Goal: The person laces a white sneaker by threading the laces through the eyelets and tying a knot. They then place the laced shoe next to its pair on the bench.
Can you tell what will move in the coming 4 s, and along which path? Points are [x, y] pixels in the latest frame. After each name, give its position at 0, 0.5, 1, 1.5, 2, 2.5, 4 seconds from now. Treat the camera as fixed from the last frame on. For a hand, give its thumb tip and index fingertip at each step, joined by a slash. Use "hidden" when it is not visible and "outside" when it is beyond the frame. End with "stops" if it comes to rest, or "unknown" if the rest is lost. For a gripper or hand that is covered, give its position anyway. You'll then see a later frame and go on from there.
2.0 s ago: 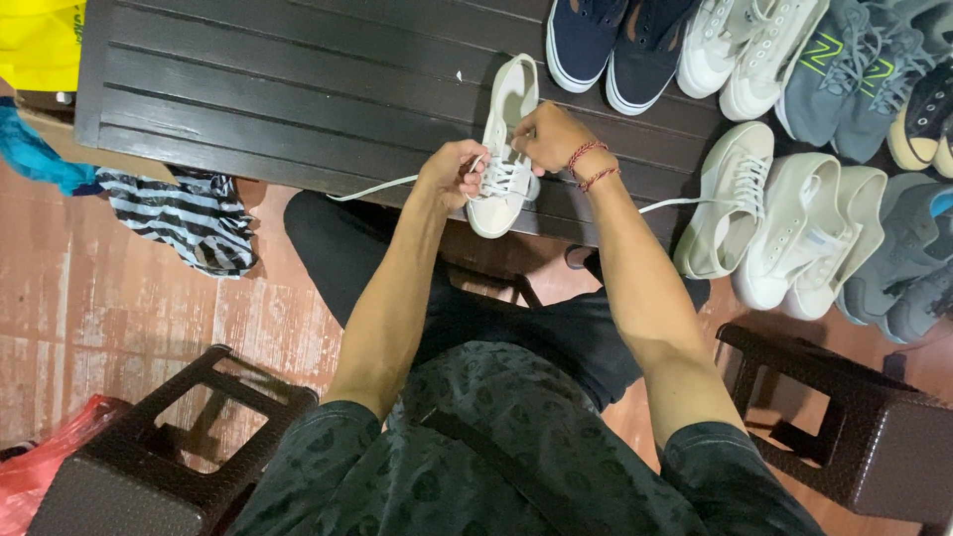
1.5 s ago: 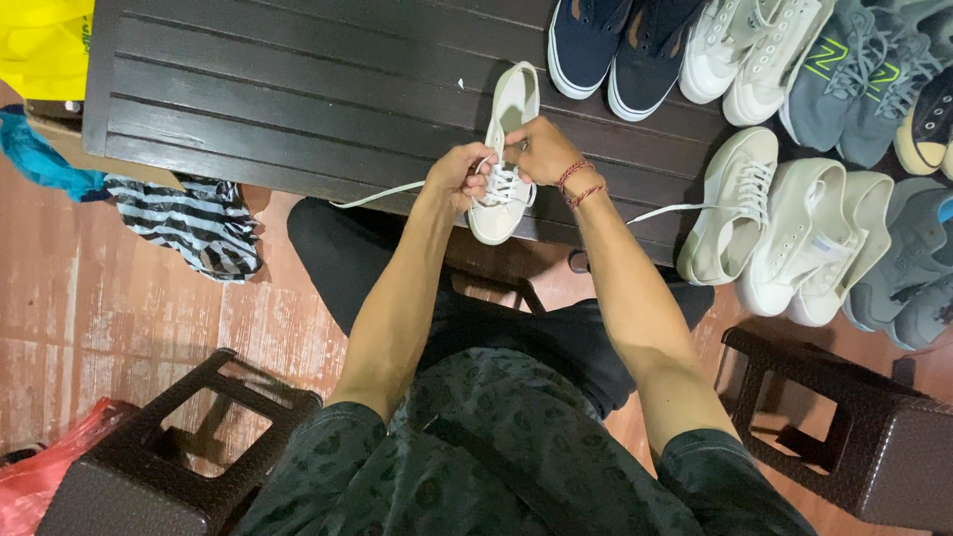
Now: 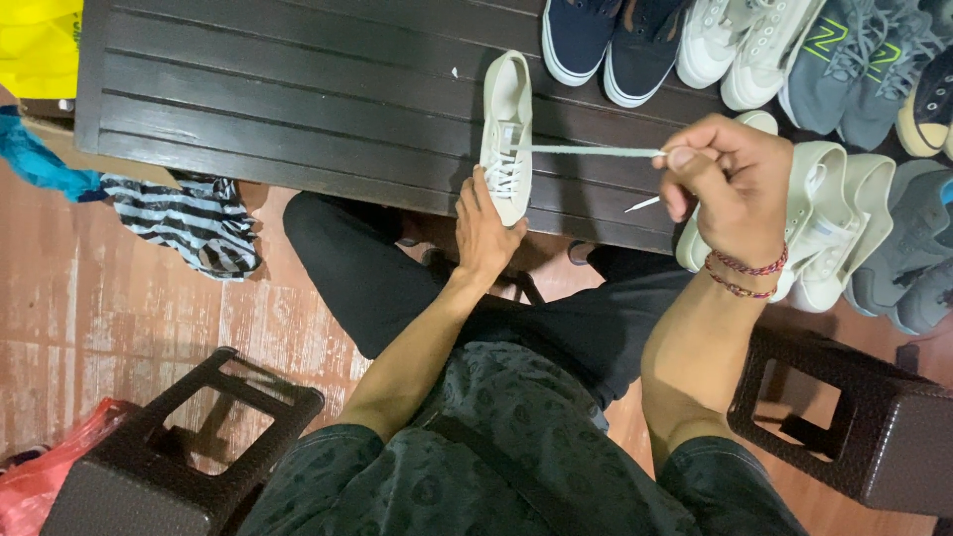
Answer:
white canvas sneaker: [506, 137] [519, 127] [504, 140] [504, 140] [504, 140] [525, 148] [518, 138]
white shoelace: [558, 150] [553, 168] [493, 137] [466, 209] [596, 166] [608, 160] [515, 165]
left hand: [523, 221]/[476, 168] [516, 214]/[480, 158] [469, 201]/[468, 221] [427, 258]/[440, 244] [573, 173]/[580, 166] [553, 160]/[557, 158] [520, 144]/[529, 136]
right hand: [671, 143]/[661, 161] [645, 216]/[640, 229] [391, 55]/outside [463, 219]/[442, 206] [684, 158]/[690, 141] [821, 158]/[851, 175] [538, 142]/[537, 145]

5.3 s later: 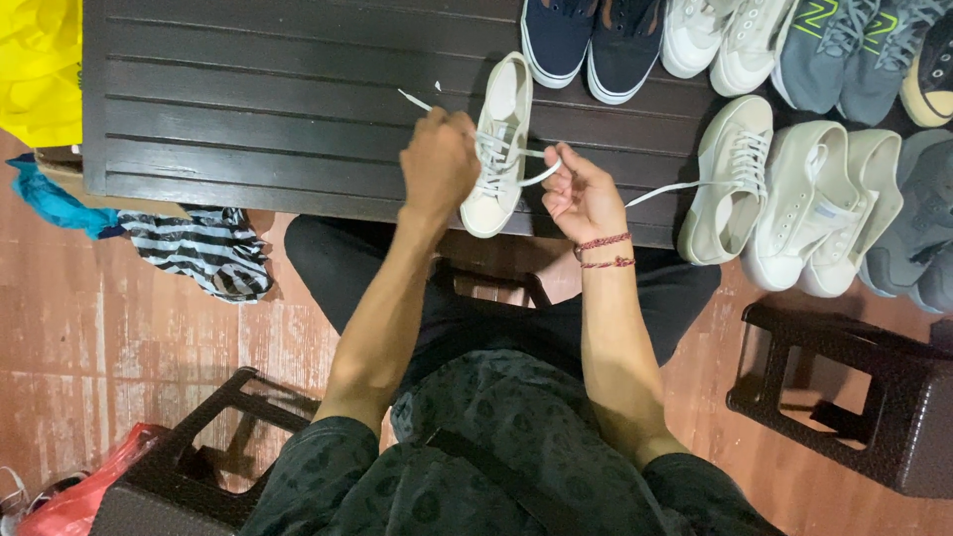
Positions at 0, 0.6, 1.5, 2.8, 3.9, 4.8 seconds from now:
white shoelace: [503, 158] [492, 156] [507, 164] [491, 156] [508, 138] [578, 130]
left hand: [467, 139]/[469, 141] [406, 136]/[402, 146] [524, 195]/[472, 160] [462, 113]/[449, 120] [477, 172]/[465, 160] [544, 139]/[541, 144]
right hand: [562, 151]/[560, 148] [541, 165]/[543, 155] [585, 89]/[566, 96] [500, 151]/[505, 136] [636, 32]/[632, 17] [735, 71]/[742, 77]

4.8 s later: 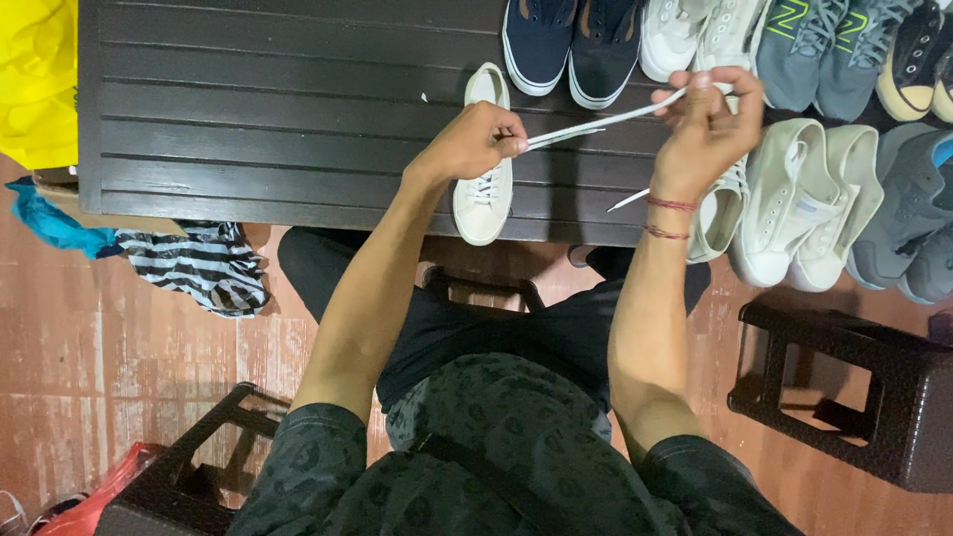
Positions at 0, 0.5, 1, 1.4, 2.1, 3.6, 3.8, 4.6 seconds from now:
white canvas sneaker: [484, 161] [484, 165] [484, 165] [483, 160] [481, 153] [448, 180] stops
white shoelace: [558, 136] [531, 146] [529, 145] [517, 156] [495, 163] [473, 152] [475, 152] [501, 176]
left hand: [527, 145]/[524, 151] [523, 141]/[526, 148] [507, 140]/[504, 153] [484, 134]/[493, 144] [489, 143]/[499, 144] [324, 154]/[336, 166] [332, 144]/[345, 155] [482, 156]/[488, 146]
right hand: [704, 73]/[712, 78] [536, 154]/[547, 100] [585, 156]/[584, 146] [582, 145]/[585, 137] [505, 134]/[516, 132] [527, 157]/[529, 159] [529, 160]/[531, 164] [576, 253]/[582, 259]

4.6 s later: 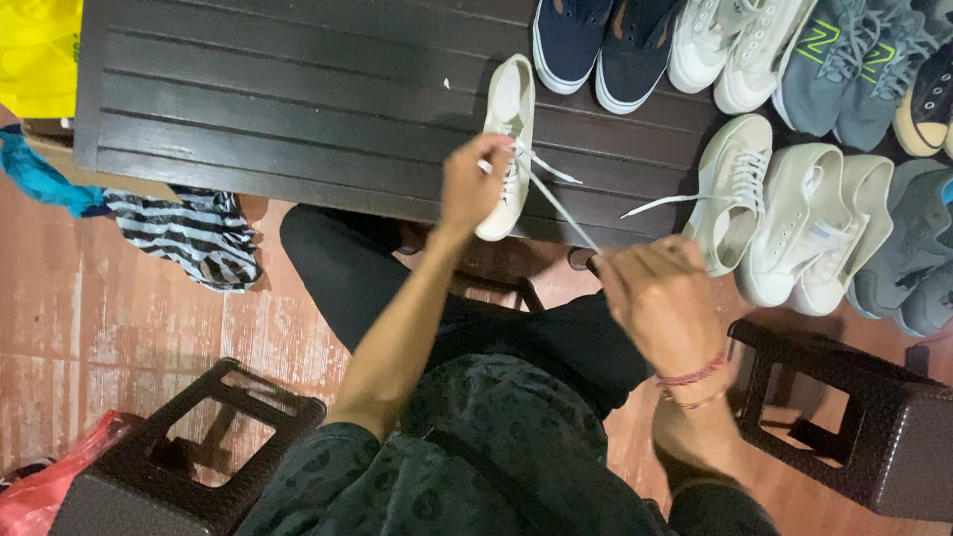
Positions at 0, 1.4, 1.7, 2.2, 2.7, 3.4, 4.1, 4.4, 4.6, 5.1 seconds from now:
white shoelace: [527, 173] [496, 166] [481, 164] [514, 189] [499, 188] [512, 185] [511, 184] [510, 185] [509, 183] [511, 177]
left hand: [506, 150]/[513, 140] [505, 164]/[512, 155] [502, 182]/[505, 177] [510, 161]/[503, 184] [460, 174]/[459, 167] [480, 173]/[482, 171] [491, 166]/[489, 173] [492, 160]/[488, 174] [491, 154]/[491, 167] [480, 145]/[477, 159]
right hand: [599, 258]/[603, 265] [411, 134]/[435, 137] [393, 99]/[421, 107] [347, 147]/[381, 141] [347, 151]/[374, 145] [511, 149]/[503, 150] [512, 154]/[499, 160] [509, 154]/[496, 158] [508, 152]/[491, 153] [510, 137]/[507, 144]

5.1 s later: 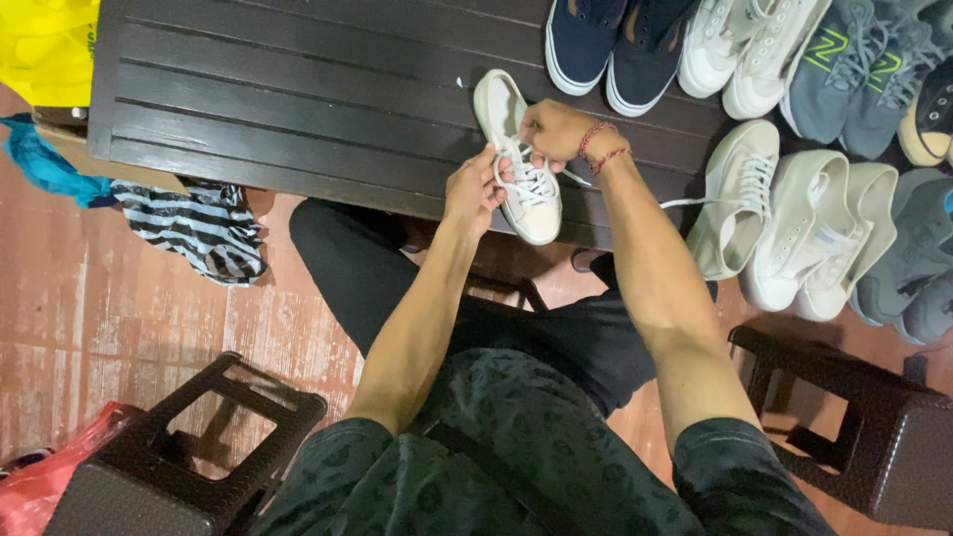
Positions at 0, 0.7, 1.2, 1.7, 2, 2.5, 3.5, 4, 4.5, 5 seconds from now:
white canvas sneaker: [517, 156] [518, 157] [520, 160] [519, 160] [519, 139] [520, 161] [507, 165] [514, 167] [545, 164] [554, 149]
white shoelace: [524, 176] [535, 150] [556, 160] [574, 160] [601, 160] [542, 176] [550, 184] stops
left hand: [494, 143]/[491, 157] [485, 163]/[478, 138] [514, 170]/[516, 145] [511, 164]/[517, 143] [498, 164]/[516, 156] [521, 143]/[510, 149] [510, 141]/[509, 152] [528, 150]/[528, 160] [565, 152]/[556, 163] [579, 130]/[567, 140]
right hand: [525, 136]/[521, 143] [631, 29]/[627, 37] [676, 12]/[656, 42] [672, 31]/[641, 54] [484, 221]/[448, 216] [553, 160]/[547, 161] [741, 156]/[742, 156] [493, 239]/[546, 207] [522, 238]/[527, 223] [537, 227]/[543, 214]

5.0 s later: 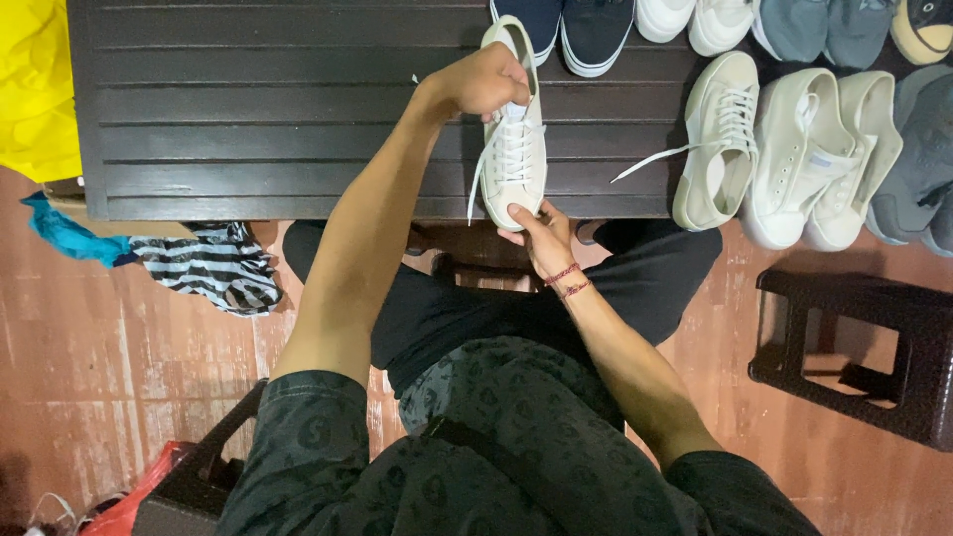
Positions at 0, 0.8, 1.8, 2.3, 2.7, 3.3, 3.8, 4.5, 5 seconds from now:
white canvas sneaker: [512, 127] [524, 177] [668, 128] [663, 135] [663, 135] [663, 135] [663, 135] [663, 135] [669, 127]
white shoelace: [511, 147] [511, 147] [511, 147] [511, 147] [669, 116] [677, 124] [674, 129] [700, 151] [691, 125]
left hand: [527, 103]/[517, 115] [466, 185]/[490, 185] [627, 134]/[660, 151] [642, 194]/[648, 180] [608, 153]/[611, 147] [637, 190]/[639, 189] [638, 209]/[640, 204] [668, 241]/[692, 221] [668, 209]/[657, 211]
right hand: [511, 208]/[517, 194] [644, 152]/[659, 150] [816, 202]/[809, 193] [705, 200]/[700, 197] [671, 200]/[670, 208] [694, 138]/[691, 133] [674, 116]/[667, 112] [700, 241]/[697, 236] [688, 178]/[679, 179]

